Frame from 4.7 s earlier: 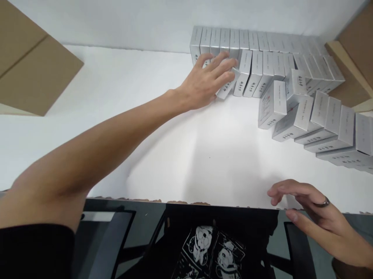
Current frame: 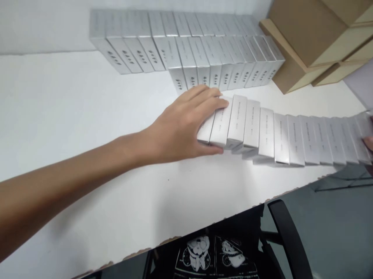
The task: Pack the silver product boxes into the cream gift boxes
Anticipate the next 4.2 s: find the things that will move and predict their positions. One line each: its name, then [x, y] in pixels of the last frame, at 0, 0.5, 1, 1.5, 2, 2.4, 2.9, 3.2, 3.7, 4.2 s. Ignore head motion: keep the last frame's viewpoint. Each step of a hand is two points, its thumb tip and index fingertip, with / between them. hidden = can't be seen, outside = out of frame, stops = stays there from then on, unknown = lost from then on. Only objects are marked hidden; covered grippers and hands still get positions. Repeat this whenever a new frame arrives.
long row of silver product boxes: [294, 139] [235, 138] [223, 137] stops
small bunch of silver product boxes: [228, 122] [140, 128] [151, 135] [154, 111] [144, 74] [147, 70] [127, 73] [113, 75] [111, 73] [108, 75]
left hand: [220, 149]/[230, 112] [134, 160]/[133, 105] [150, 170]/[156, 99] [152, 134]/[152, 97] [151, 98]/[141, 56] [124, 70]/[128, 31] [112, 106]/[93, 38] [122, 102]/[116, 52] [118, 100]/[102, 24] [118, 99]/[83, 13]

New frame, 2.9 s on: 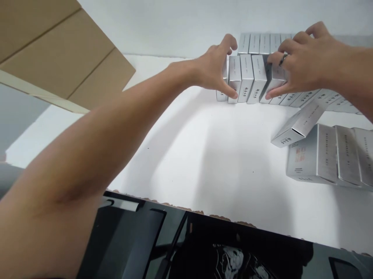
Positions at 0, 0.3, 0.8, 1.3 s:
small bunch of silver product boxes: [249, 78] [243, 78] [243, 76] [240, 77]
left hand: [236, 99]/[243, 53] [240, 98]/[251, 63] [246, 96]/[257, 44] [244, 95]/[253, 37]

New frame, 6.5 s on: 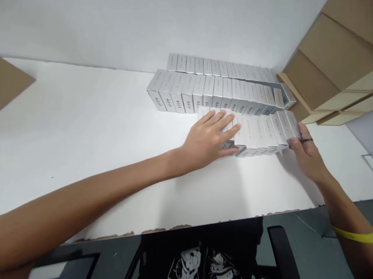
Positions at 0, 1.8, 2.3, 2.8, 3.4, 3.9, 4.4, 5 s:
long row of silver product boxes: [254, 132] [219, 121] [218, 120] [226, 124] [223, 123] [220, 122] [216, 122] [223, 117]
left hand: [236, 147]/[237, 129] [168, 87]/[186, 91] [177, 128]/[167, 100] [191, 139]/[196, 118] [171, 109]/[154, 79] unknown
right hand: [289, 140]/[297, 124] [259, 131]/[270, 112] [259, 129]/[269, 108] [251, 142]/[267, 110] [244, 157]/[270, 105] [239, 152]/[261, 106] [221, 146]/[242, 104] [238, 146]/[265, 110]

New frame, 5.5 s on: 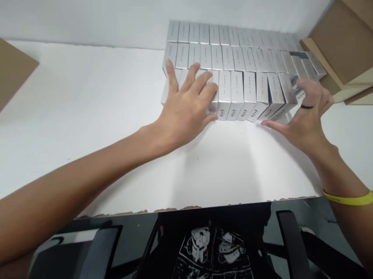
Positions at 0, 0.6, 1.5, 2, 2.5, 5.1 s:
long row of silver product boxes: [232, 95] [222, 89] [222, 88] [223, 87] [225, 87] [221, 82]
left hand: [223, 122]/[223, 94] [256, 112]/[262, 113] [253, 104]/[259, 107] [255, 105]/[268, 103] [251, 100]/[261, 105] [255, 107]/[263, 109]
right hand: [259, 120]/[293, 82] [259, 117]/[262, 112] [263, 117]/[258, 113] [264, 122]/[257, 116] [260, 123]/[255, 116] [258, 113]/[255, 115]

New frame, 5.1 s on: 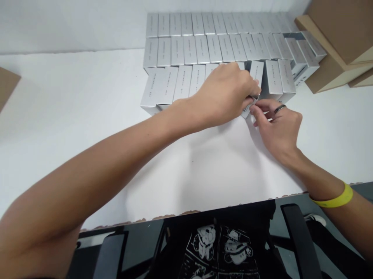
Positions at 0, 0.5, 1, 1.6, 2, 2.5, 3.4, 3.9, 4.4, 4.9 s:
long row of silver product boxes: [209, 76] [207, 74] [211, 78] [219, 89] [215, 91] [216, 100] [211, 94] [215, 95] [212, 94] [210, 95]
right hand: [253, 106]/[250, 109] [253, 102]/[256, 109] [252, 112]/[261, 117] [263, 99]/[292, 70] [244, 103]/[258, 78] [251, 116]/[260, 87] [259, 106]/[259, 79] [259, 107]/[268, 71] [277, 54]/[286, 46] [308, 63]/[314, 64]

